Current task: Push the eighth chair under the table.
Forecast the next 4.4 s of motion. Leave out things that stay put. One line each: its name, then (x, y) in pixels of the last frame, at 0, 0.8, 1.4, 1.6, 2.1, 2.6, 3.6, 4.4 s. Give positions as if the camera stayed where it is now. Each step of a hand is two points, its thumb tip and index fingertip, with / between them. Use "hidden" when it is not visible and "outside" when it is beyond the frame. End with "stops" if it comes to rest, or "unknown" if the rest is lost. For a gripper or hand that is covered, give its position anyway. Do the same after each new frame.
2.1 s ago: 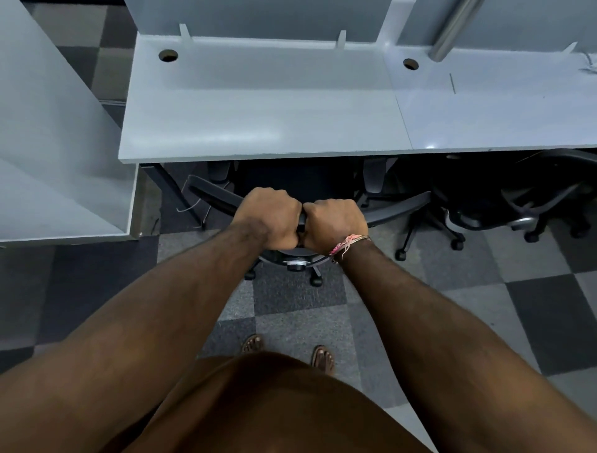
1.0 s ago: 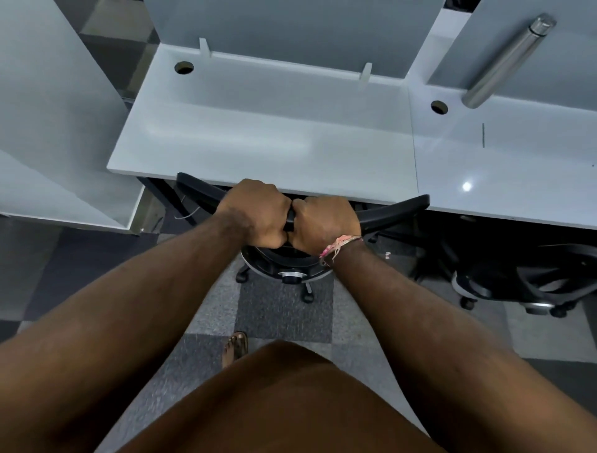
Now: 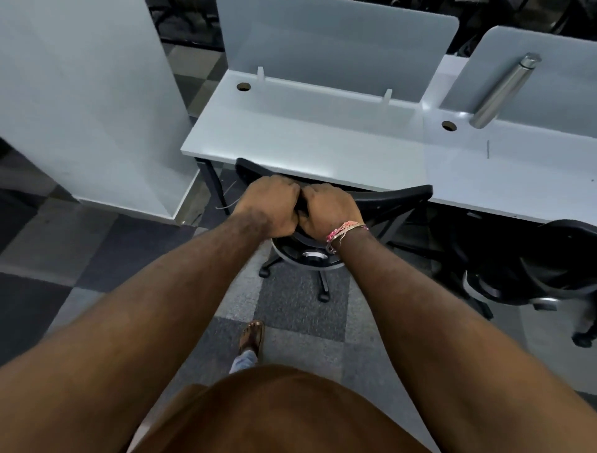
black mesh office chair: (315, 227) (230, 235) stops
left hand: (293, 211)/(291, 206) outside outside outside outside outside outside outside
right hand: (301, 210)/(306, 197) (8, 331)/(23, 312) outside outside outside outside outside outside

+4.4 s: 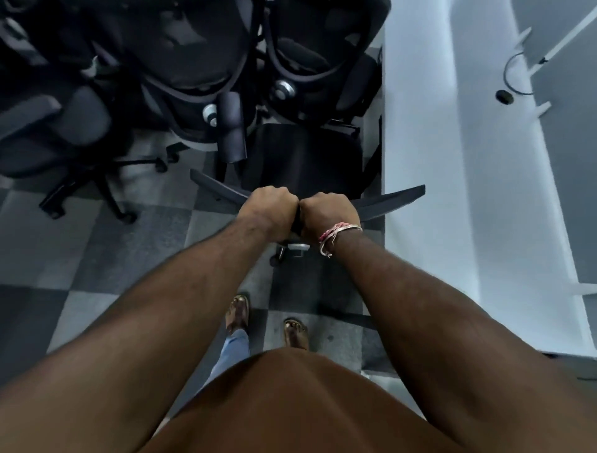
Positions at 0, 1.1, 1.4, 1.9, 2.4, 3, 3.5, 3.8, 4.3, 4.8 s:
black mesh office chair: (300, 187) (236, 279) (188, 308) (121, 375) outside outside outside outside outside outside
left hand: (291, 223)/(284, 222) (198, 446)/outside outside outside outside outside outside outside outside outside
right hand: (299, 218)/(310, 221) (213, 439)/(230, 438) outside outside outside outside outside outside outside outside

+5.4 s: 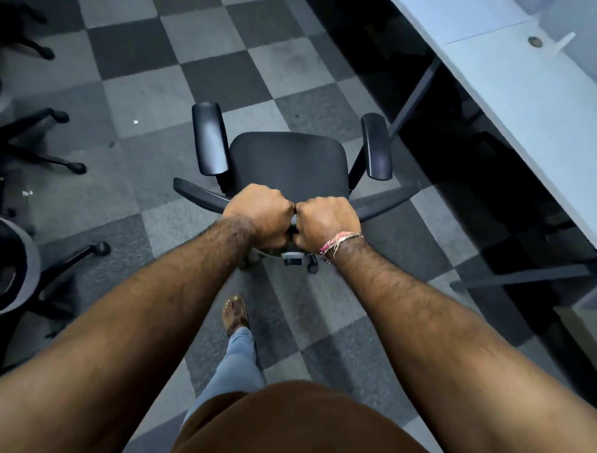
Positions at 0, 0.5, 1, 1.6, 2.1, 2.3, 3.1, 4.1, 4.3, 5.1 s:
black mesh office chair: (291, 189) (235, 76) outside outside outside outside outside outside outside outside
left hand: (295, 229)/(278, 218) (244, 125)/(230, 116) (221, 28)/(207, 20) outside outside outside outside outside outside outside
right hand: (297, 228)/(303, 221) (244, 124)/(254, 120) (223, 25)/(229, 23) outside outside outside outside outside outside outside

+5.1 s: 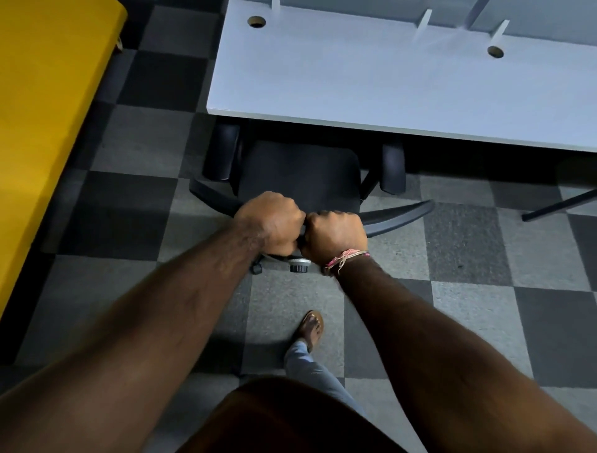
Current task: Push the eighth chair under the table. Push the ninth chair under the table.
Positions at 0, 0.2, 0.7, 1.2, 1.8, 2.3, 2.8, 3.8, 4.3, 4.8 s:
black mesh office chair: (300, 196) (310, 178) (306, 211) (308, 234) (375, 165) (381, 130) (373, 133) (467, 159) hidden hidden
left hand: (296, 237)/(285, 231) (313, 222)/(302, 218) (303, 253)/(292, 248) (305, 280)/(292, 270) (361, 195)/(351, 184) (365, 160)/(354, 152) (367, 164)/(356, 155) outside outside outside
right hand: (302, 236)/(315, 235) (319, 223)/(333, 219) (307, 249)/(322, 248) (311, 281)/(326, 281) (362, 195)/(377, 189) (369, 155)/(379, 153) (366, 160)/(376, 154) outside outside outside

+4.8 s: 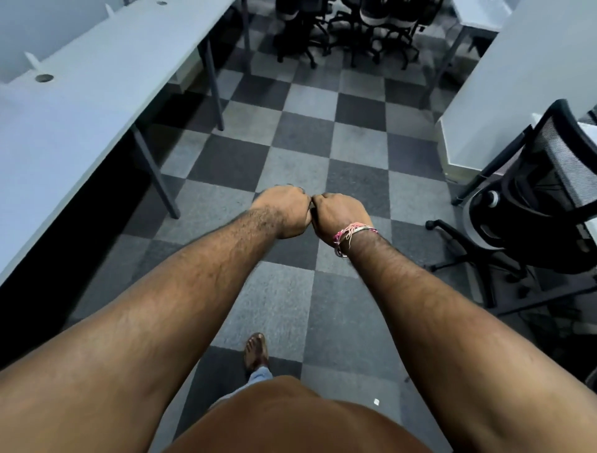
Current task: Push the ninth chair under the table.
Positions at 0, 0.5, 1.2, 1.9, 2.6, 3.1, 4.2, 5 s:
black mesh office chair: (368, 14) (368, 14) (368, 14) (368, 14) (368, 14) (368, 14) outside outside
left hand: (309, 204)/(302, 205) (323, 119)/(316, 126) (356, 41)/(349, 48) outside outside outside outside outside
right hand: (318, 207)/(316, 206) (331, 122)/(329, 123) (360, 45)/(359, 48) outside outside outside outside outside

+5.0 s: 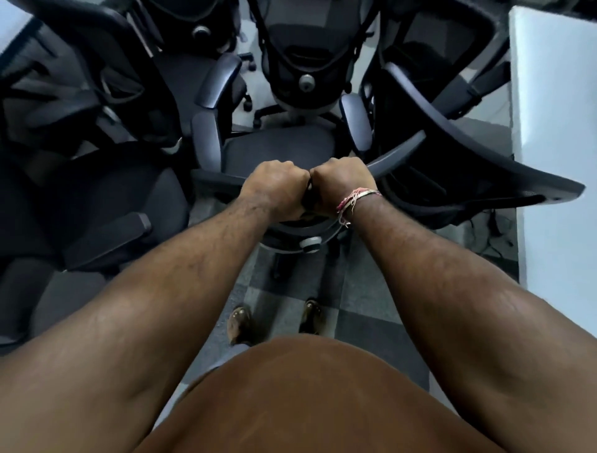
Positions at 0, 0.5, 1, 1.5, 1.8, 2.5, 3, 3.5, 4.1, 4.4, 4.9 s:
black mesh office chair: (294, 187) (286, 209) (266, 238) (236, 292) (210, 335) outside outside outside outside outside outside
left hand: (308, 198)/(296, 192) (279, 269)/(262, 259) (249, 365)/(241, 356) outside outside outside outside unknown
right hand: (308, 190)/(322, 189) (277, 255)/(293, 257) (244, 367)/(270, 360) outside outside outside outside unknown

